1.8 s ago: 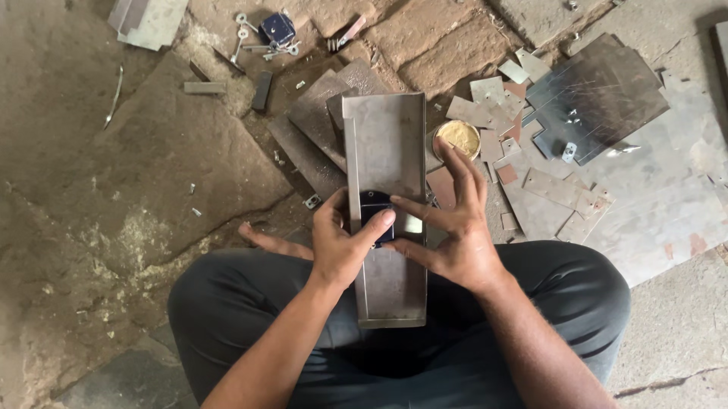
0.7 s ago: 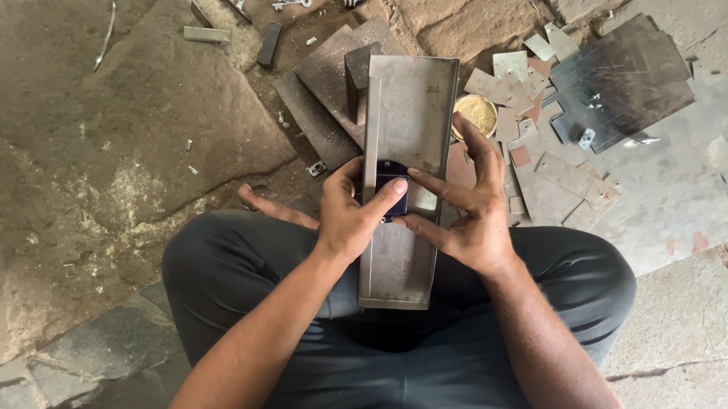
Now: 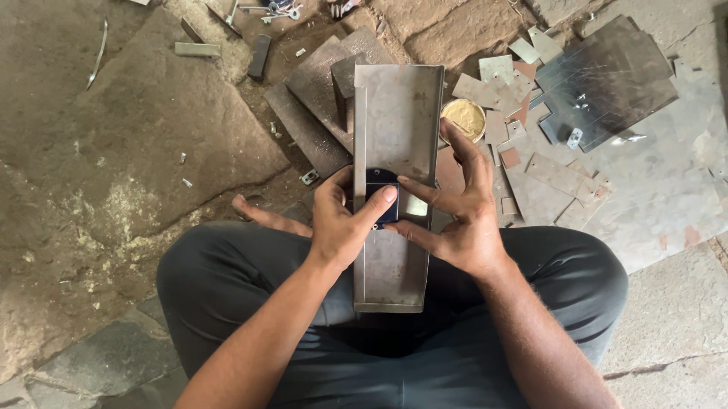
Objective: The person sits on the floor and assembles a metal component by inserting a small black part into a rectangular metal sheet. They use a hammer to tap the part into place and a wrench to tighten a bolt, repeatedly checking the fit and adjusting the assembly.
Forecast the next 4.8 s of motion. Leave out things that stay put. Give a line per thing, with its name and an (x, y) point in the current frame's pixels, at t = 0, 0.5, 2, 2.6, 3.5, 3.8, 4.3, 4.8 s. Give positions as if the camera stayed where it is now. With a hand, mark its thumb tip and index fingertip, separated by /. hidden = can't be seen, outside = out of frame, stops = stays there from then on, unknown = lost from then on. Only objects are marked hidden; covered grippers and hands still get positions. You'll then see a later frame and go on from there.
rectangular folded metal panel: (395, 189) (393, 179) (379, 200) (410, 169) (416, 212) (425, 212) (425, 215) (414, 221)
small black lock: (382, 198) (380, 189) (368, 204) (400, 165) (420, 198) (419, 199) (418, 202) (417, 205)
left hand: (392, 190)/(386, 175) (390, 181)/(387, 169) (377, 197)/(375, 183) (413, 162)/(392, 101) (419, 210)/(398, 137) (422, 216)/(399, 135) (422, 213)/(405, 150) (419, 216)/(415, 169)
right hand: (393, 231)/(400, 182) (395, 221)/(402, 174) (591, 95)/(599, 99) (568, 136)/(552, 138) (423, 204)/(424, 184) (432, 205)/(432, 190) (434, 201)/(437, 188) (422, 196)/(433, 191)

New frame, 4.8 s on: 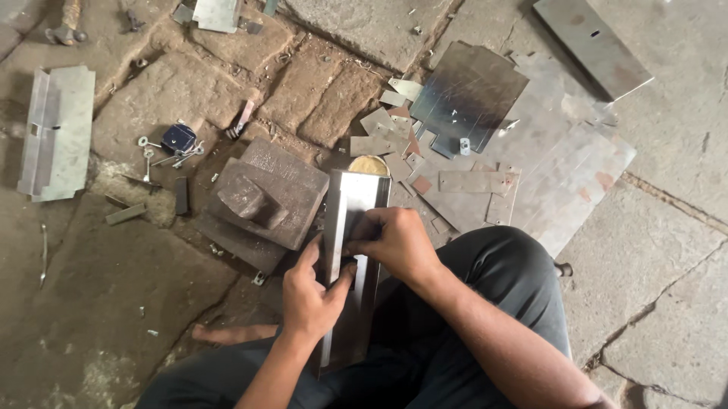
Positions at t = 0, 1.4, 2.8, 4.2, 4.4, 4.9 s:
rectangular folded metal panel: (353, 270) (388, 166) (229, 190) (223, 191) (204, 196) (193, 183)
left hand: (353, 265)/(333, 228) (246, 239)/(98, 222) (200, 238)/(206, 227) (212, 233)/(211, 207) (187, 232)/(183, 215) (182, 211)/(179, 194)
right hand: (350, 247)/(358, 239) (474, 200)/(466, 194) (297, 206)/(271, 201) (275, 175)/(275, 150) (244, 191)/(253, 168) (230, 184)/(251, 146)

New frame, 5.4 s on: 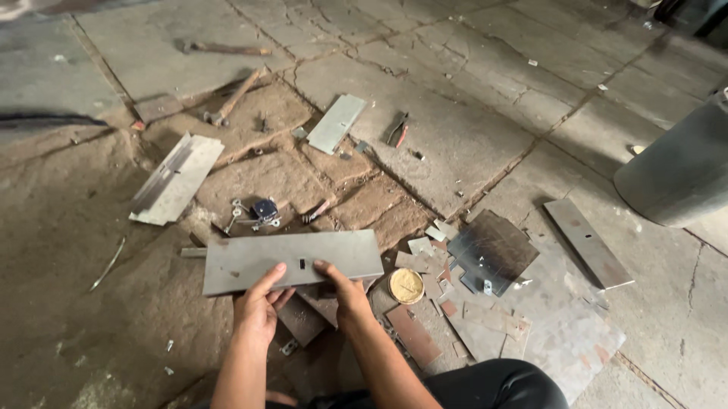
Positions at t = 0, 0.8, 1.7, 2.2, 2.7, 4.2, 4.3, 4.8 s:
rectangular folded metal panel: (292, 261) (301, 263) stops
wooden-handled ball-peen hammer: hidden hidden hidden (390, 317) (403, 309) (404, 274) (419, 287) (384, 320)
left hand: (280, 270)/(275, 265) (284, 275)/(284, 268) (295, 269)/(292, 264) (294, 270)/(294, 266) (295, 271)/(297, 269) (287, 272)/(286, 267) stops
right hand: (323, 266)/(325, 259) (519, 350)/(518, 334) unknown

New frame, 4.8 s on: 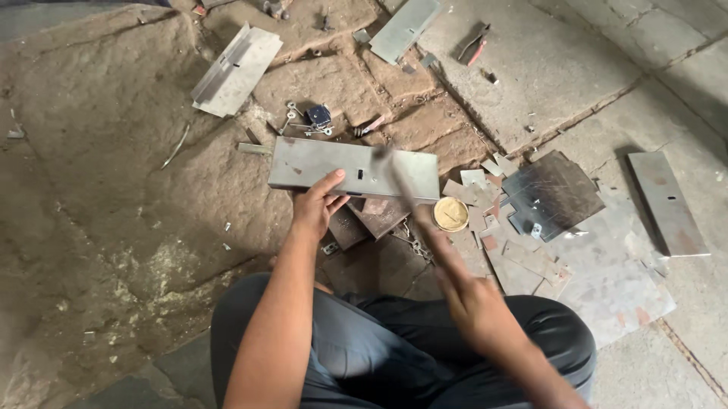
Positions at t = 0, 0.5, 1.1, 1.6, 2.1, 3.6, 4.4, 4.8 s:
rectangular folded metal panel: (354, 169) (352, 169) (350, 171) (344, 166) (378, 186) (295, 154) (333, 146) (377, 167)
small black lock: hidden hidden hidden hidden hidden (294, 180) (332, 165) (381, 190)
wooden-handled ball-peen hammer: (430, 233) (436, 232) (460, 207) (450, 292) (421, 328) stops
left hand: (337, 175)/(336, 172) (336, 176)/(335, 172) (335, 176)/(333, 174) (329, 175)/(326, 169) (329, 202)/(330, 196) (296, 208)/(291, 196) (325, 183)/(326, 172) (373, 205)/(372, 202)
right hand: (457, 258)/(465, 212) (448, 260)/(446, 219) (465, 265)/(470, 220) (467, 341)/(465, 297) (413, 328)/(427, 273) (535, 211)/(542, 214) (493, 183)/(492, 180) (391, 223)/(389, 211)

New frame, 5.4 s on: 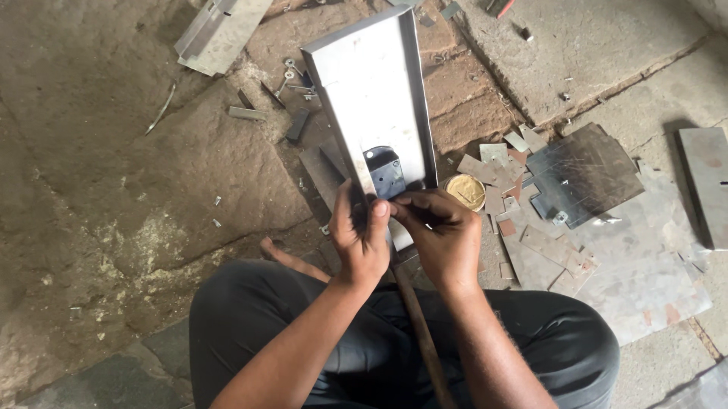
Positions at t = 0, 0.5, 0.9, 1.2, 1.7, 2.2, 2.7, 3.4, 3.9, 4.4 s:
rectangular folded metal panel: (378, 131) (367, 132) (374, 129) (378, 133) (355, 128) (320, 121) (245, 177) (170, 135) hidden hidden
small black lock: (384, 173) (378, 183) (385, 183) (387, 187) (374, 184) (350, 175) (211, 158) (170, 142) hidden hidden
wooden-handled ball-peen hammer: (420, 329) (420, 329) (420, 329) (420, 329) (420, 329) (420, 329) (420, 329) (495, 389) (680, 327) (499, 245)
left hand: (380, 203)/(375, 180) (375, 213)/(368, 185) (382, 214)/(372, 190) (384, 216)/(376, 197) (370, 218)/(366, 196) (344, 207)/(314, 186) (214, 196)/(181, 166) (147, 194)/(152, 148) unknown
right hand: (392, 208)/(398, 200) (390, 211)/(400, 204) (395, 214)/(402, 208) (395, 215)/(402, 209) (387, 218)/(400, 210) (414, 222)/(421, 210) (409, 237)/(419, 232) (457, 352)/(473, 290) (613, 326)/(650, 313) (398, 285)/(397, 264)

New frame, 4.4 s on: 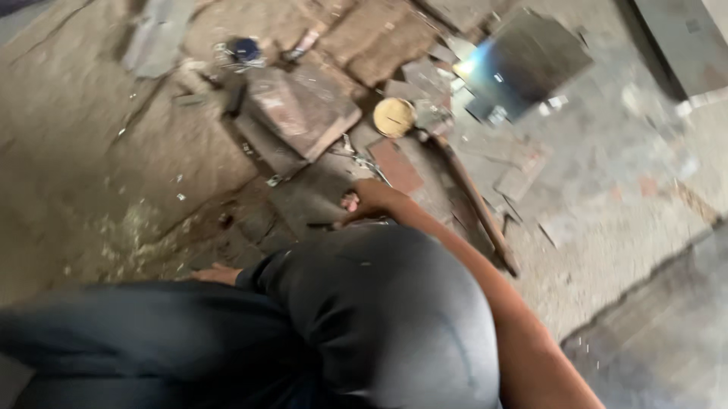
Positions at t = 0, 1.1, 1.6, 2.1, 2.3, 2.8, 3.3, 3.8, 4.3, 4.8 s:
rectangular folded metal panel: hidden (82, 168) (151, 168) (161, 164) (157, 166) (154, 176) (142, 185) (154, 184) (152, 173) (137, 172)
thin pointed steel punch: hidden hidden (120, 135) (150, 136) (137, 143) (67, 125) (69, 132) (107, 118) (106, 213) hidden
left hand: outside (80, 182)/(130, 165) (142, 188)/(187, 168) (151, 194)/(194, 172) (150, 195)/(192, 172) (150, 202)/(192, 176) (157, 207)/(201, 181) (147, 198)/(193, 170) (143, 199)/(184, 168) (133, 185)/(170, 152)
right hand: (350, 218)/(348, 200) (444, 83)/(453, 57) (223, 172)/(230, 154) (237, 178)/(244, 161) (229, 182)/(235, 165) (177, 171)/(174, 169) (148, 172)/(153, 173) (154, 158)/(159, 148) (180, 202)/(174, 202) (295, 169)/(293, 157)

